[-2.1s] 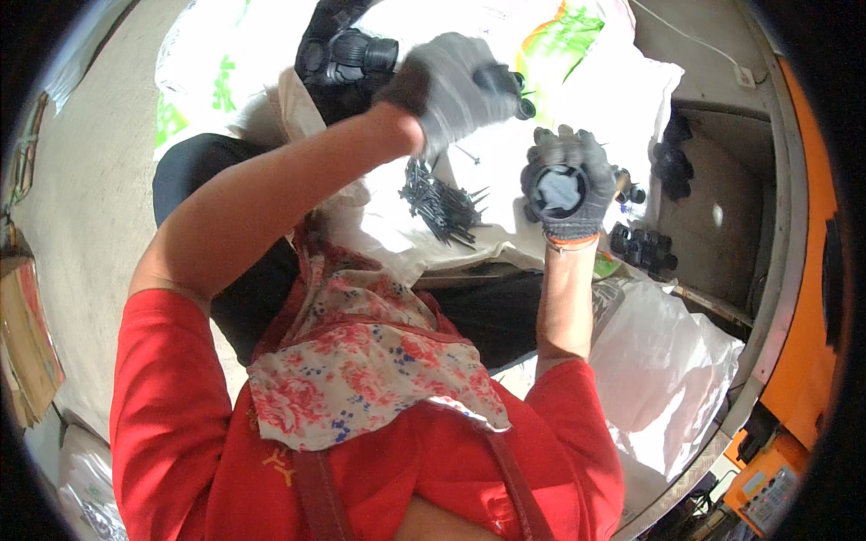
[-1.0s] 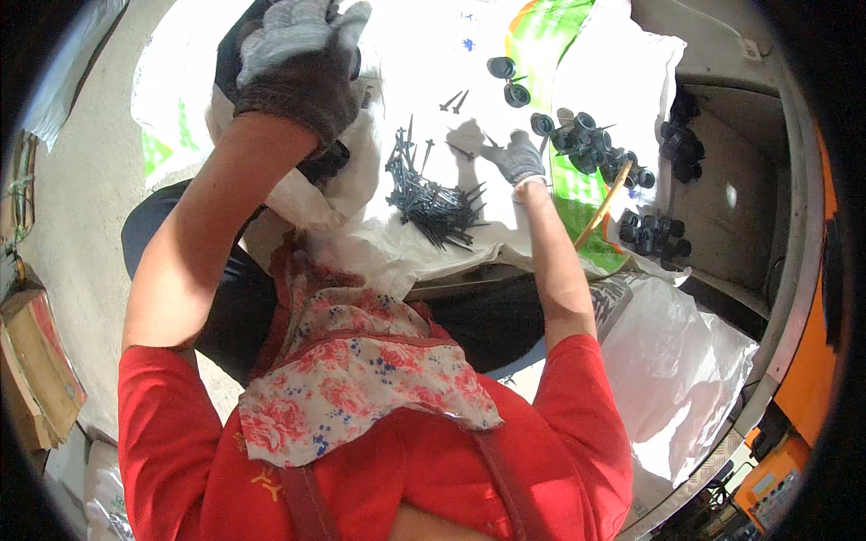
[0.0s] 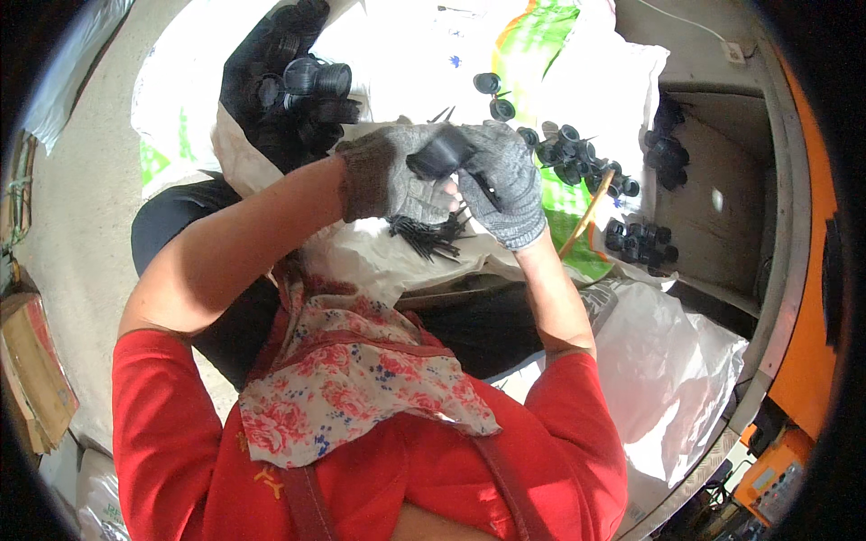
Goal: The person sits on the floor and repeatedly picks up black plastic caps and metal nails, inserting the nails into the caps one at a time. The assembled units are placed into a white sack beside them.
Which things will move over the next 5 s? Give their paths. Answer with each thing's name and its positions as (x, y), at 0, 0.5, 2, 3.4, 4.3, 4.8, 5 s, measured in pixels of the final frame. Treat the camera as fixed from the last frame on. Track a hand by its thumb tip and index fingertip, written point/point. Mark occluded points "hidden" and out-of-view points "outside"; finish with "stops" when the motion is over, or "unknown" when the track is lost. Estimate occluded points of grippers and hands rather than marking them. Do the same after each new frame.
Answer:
bunch of black nails: (430, 235) hidden (421, 220) (700, 221) hidden hidden hidden
bunch of black nails: hidden hidden hidden (405, 208) (405, 208) (401, 187) (410, 193)
black plastic cap: (440, 153) (426, 242) hidden hidden hidden hidden hidden
black plastic cap: (487, 228) (486, 265) hidden hidden hidden hidden hidden
left hand: (455, 170)/(456, 170) (423, 253)/(442, 220) (367, 120)/(357, 72) (391, 139)/(396, 84) (395, 118)/(390, 61) (366, 130)/(364, 78) (372, 139)/(372, 84)
right hand: (460, 174)/(470, 157) (467, 255)/(473, 247) (428, 197)/(442, 189) (639, 153)/(639, 157) (453, 221)/(485, 188) (427, 174)/(444, 162) (422, 171)/(437, 170)

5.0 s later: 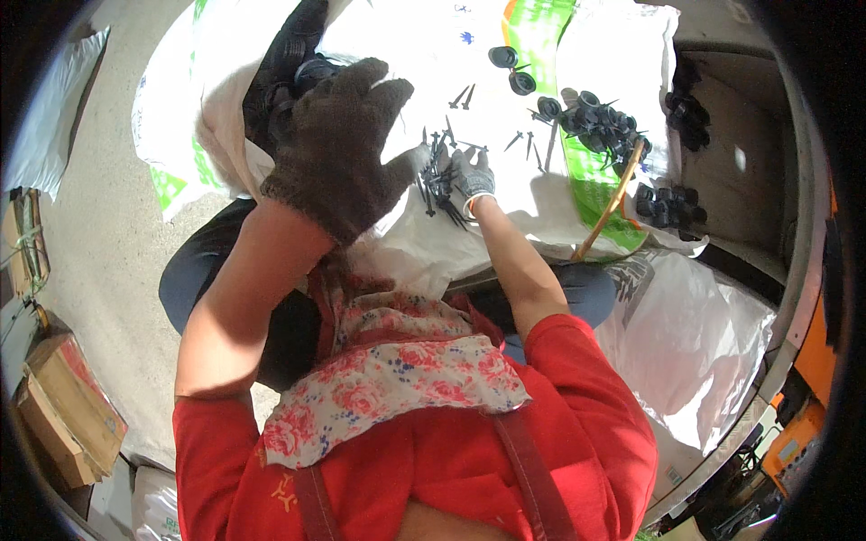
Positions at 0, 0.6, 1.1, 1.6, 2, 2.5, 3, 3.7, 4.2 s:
long bamboo stick: (608, 210) (608, 210) (608, 210) (608, 210) (608, 210) (597, 207) (594, 228) (785, 334) (770, 352)
bunch of black nails: (441, 179) (438, 192) (442, 208) (768, 272) (769, 390) hidden hidden hidden hidden
left hand: (411, 147)/(404, 89) (401, 163)/(407, 105) (416, 152)/(406, 102) (417, 133)/(416, 114) (439, 153)/(431, 99) (438, 161)/(433, 112) (441, 171)/(447, 125) (438, 175)/(437, 119) (463, 212)/(468, 156)
right hand: (450, 154)/(464, 151) (430, 192)/(430, 176) (437, 214)/(430, 192) (768, 226)/(770, 206) (784, 364)/(788, 367) (558, 307)/(563, 299) (536, 308)/(541, 300) (759, 266)/(759, 262) (735, 301)/(735, 297)

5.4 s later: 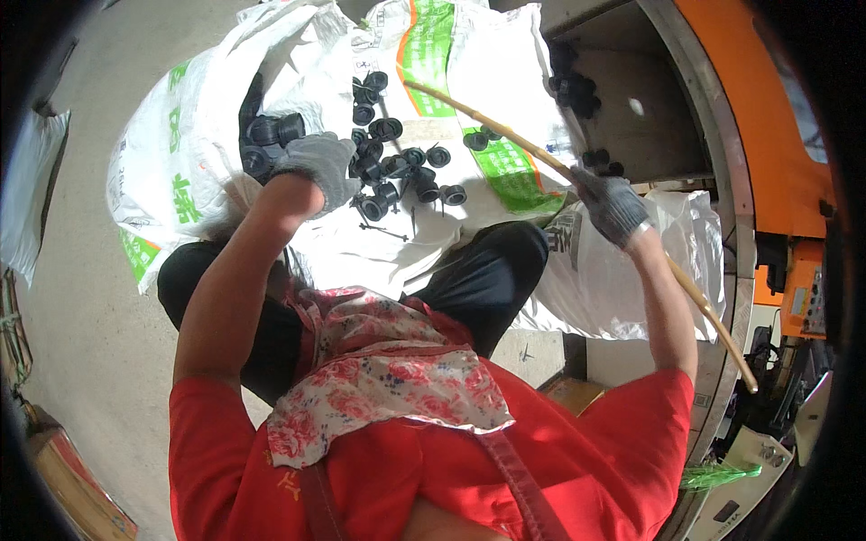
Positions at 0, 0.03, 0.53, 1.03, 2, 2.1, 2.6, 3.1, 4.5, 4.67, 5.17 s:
long bamboo stick: (616, 212) (610, 205) (611, 218) (594, 261) (495, 175) stops
open white woven sack of caps: (216, 142) (216, 142) (216, 142) (216, 142) (197, 139) (177, 138) (222, 140) (221, 156) stops
black plastic cap: hidden hidden hidden hidden hidden hidden hidden (380, 132) (397, 202) (398, 202) (431, 155)
left hand: (357, 179)/(343, 155) (357, 179)/(342, 156) (344, 165)/(329, 136) (322, 104)/(276, 89) (94, 110)/(111, 113) (67, 122)/(87, 113) (122, 106)/(136, 109) (261, 109)/(256, 101) (410, 201)/(413, 195) (392, 196)/(398, 177) (423, 131)/(426, 163)
right hand: (584, 189)/(578, 172) (575, 177)/(567, 162) (561, 200)/(546, 185) (567, 230)/(561, 219) (276, 159)/(279, 152) (258, 148)/(259, 147) (371, 166)/(381, 163) (370, 133)/(383, 144) (412, 193)/(406, 173) (410, 202)/(407, 199) (461, 143)/(455, 145)

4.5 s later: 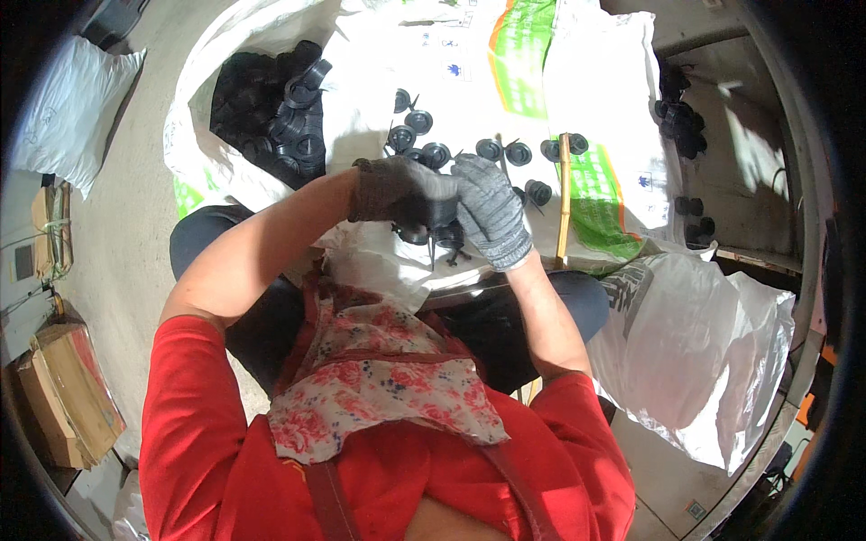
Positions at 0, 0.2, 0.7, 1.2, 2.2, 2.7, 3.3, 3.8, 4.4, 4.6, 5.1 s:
black plastic cap: (433, 208) (442, 206) (488, 161) hidden hidden hidden hidden hidden hidden hidden hidden
black plastic cap: hidden hidden hidden (471, 169) (445, 186) (480, 154) hidden hidden hidden hidden hidden
black plastic cap: hidden hidden hidden (489, 154) (501, 167) (509, 177) hidden hidden hidden hidden hidden
black plastic cap: hidden hidden hidden hidden hidden hidden (466, 167) (459, 181) (466, 159) (453, 129) (465, 153)
black plastic cap: hidden hidden hidden hidden hidden hidden hidden hidden (493, 163) (477, 193) (498, 196)
left hand: (442, 213)/(455, 204) (436, 199)/(447, 178) (477, 131)/(486, 168) (416, 116)/(419, 69) (435, 202)/(446, 183) (483, 148)/(485, 146) (404, 138)/(406, 107) (438, 194)/(457, 145) (470, 190)/(469, 138) (454, 152)/(472, 106) (461, 166)/(475, 154)
right hand: (457, 202)/(453, 176) (455, 210)/(454, 205) (525, 154)/(518, 155) (459, 174)/(468, 159) (476, 193)/(466, 167) (537, 137)/(511, 138) (463, 190)/(471, 160) (451, 198)/(451, 164) (485, 163)/(481, 145) (501, 167)/(493, 137) (484, 173)/(485, 149)

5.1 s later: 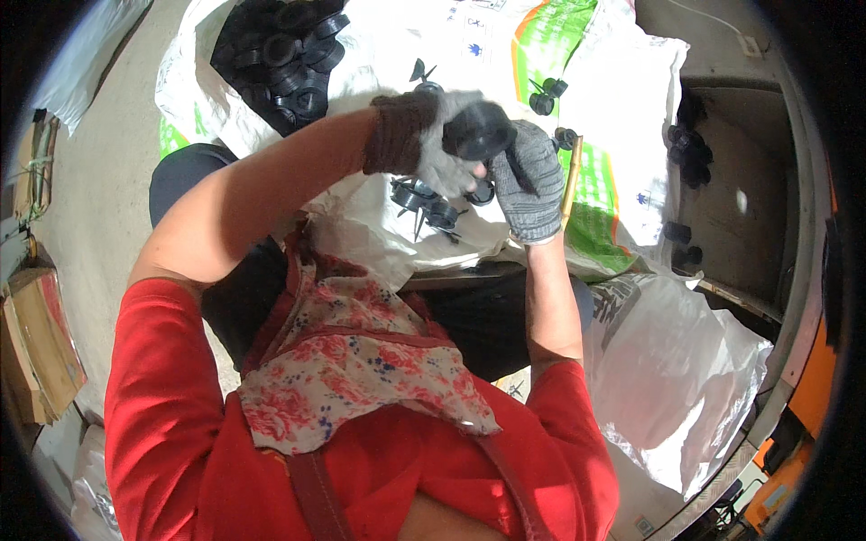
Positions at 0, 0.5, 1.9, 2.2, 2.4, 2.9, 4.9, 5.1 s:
black plastic cap: (478, 131) (467, 100) hidden hidden hidden hidden hidden hidden
black plastic cap: (505, 183) (529, 192) hidden hidden hidden hidden hidden hidden
black plastic cap: hidden hidden (455, 120) (465, 125) (458, 163) (482, 132) hidden hidden
black plastic cap: hidden hidden (482, 164) (489, 164) (494, 165) (507, 166) hidden hidden
black plastic cap: hidden hidden (427, 209) (427, 209) (427, 209) (427, 209) (469, 135) (460, 149)
left hand: (473, 144)/(487, 135) (470, 122)/(474, 98) (452, 148)/(449, 112) (465, 146)/(479, 116) (455, 170)/(468, 146) (478, 104)/(488, 110) (468, 170)/(484, 140) (452, 159)/(461, 142)
right hand: (494, 156)/(499, 132) (565, 142)/(558, 169) (484, 162)/(481, 138) (478, 157)/(488, 134) (484, 167)/(483, 143) (552, 129)/(536, 129) (487, 161)/(495, 128) (477, 166)/(474, 136)

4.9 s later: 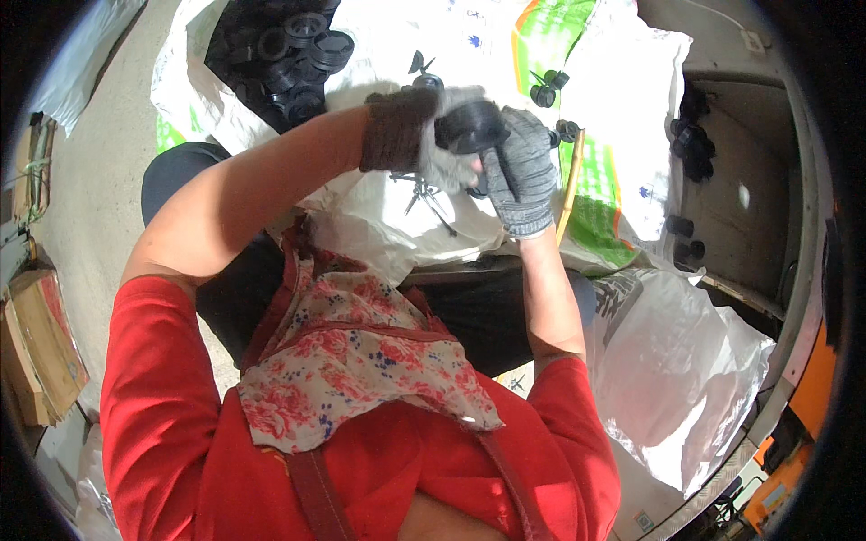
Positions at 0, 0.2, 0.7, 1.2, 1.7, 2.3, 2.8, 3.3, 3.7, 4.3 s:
black plastic cap: (470, 127) (460, 141) (494, 127) hidden hidden hidden hidden hidden hidden hidden
black plastic cap: hidden hidden hidden hidden hidden (417, 202) (463, 97) (470, 130) (457, 170) (475, 158)
left hand: (469, 163)/(485, 133) (451, 152)/(461, 134) (496, 124)/(501, 127) (428, 135)/(441, 106) (363, 82)/(345, 25) (413, 115)/(401, 69) (445, 139)/(441, 116) (456, 152)/(479, 115) (445, 151)/(469, 139) (475, 149)/(487, 123)
right hand: (488, 154)/(496, 120) (477, 158)/(475, 129) (546, 123)/(525, 118) (461, 140)/(460, 129) (414, 103)/(423, 96) (428, 196)/(426, 183) (471, 170)/(492, 147) (482, 156)/(495, 118) (460, 179)/(465, 175) (489, 126)/(499, 105)

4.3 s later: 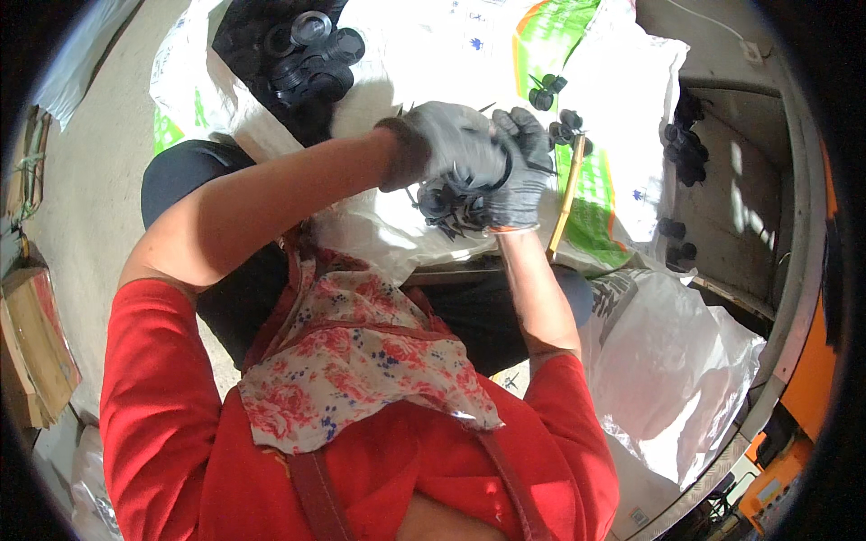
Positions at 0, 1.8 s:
right hand: (496, 131)/(505, 111) (487, 161)/(494, 131)

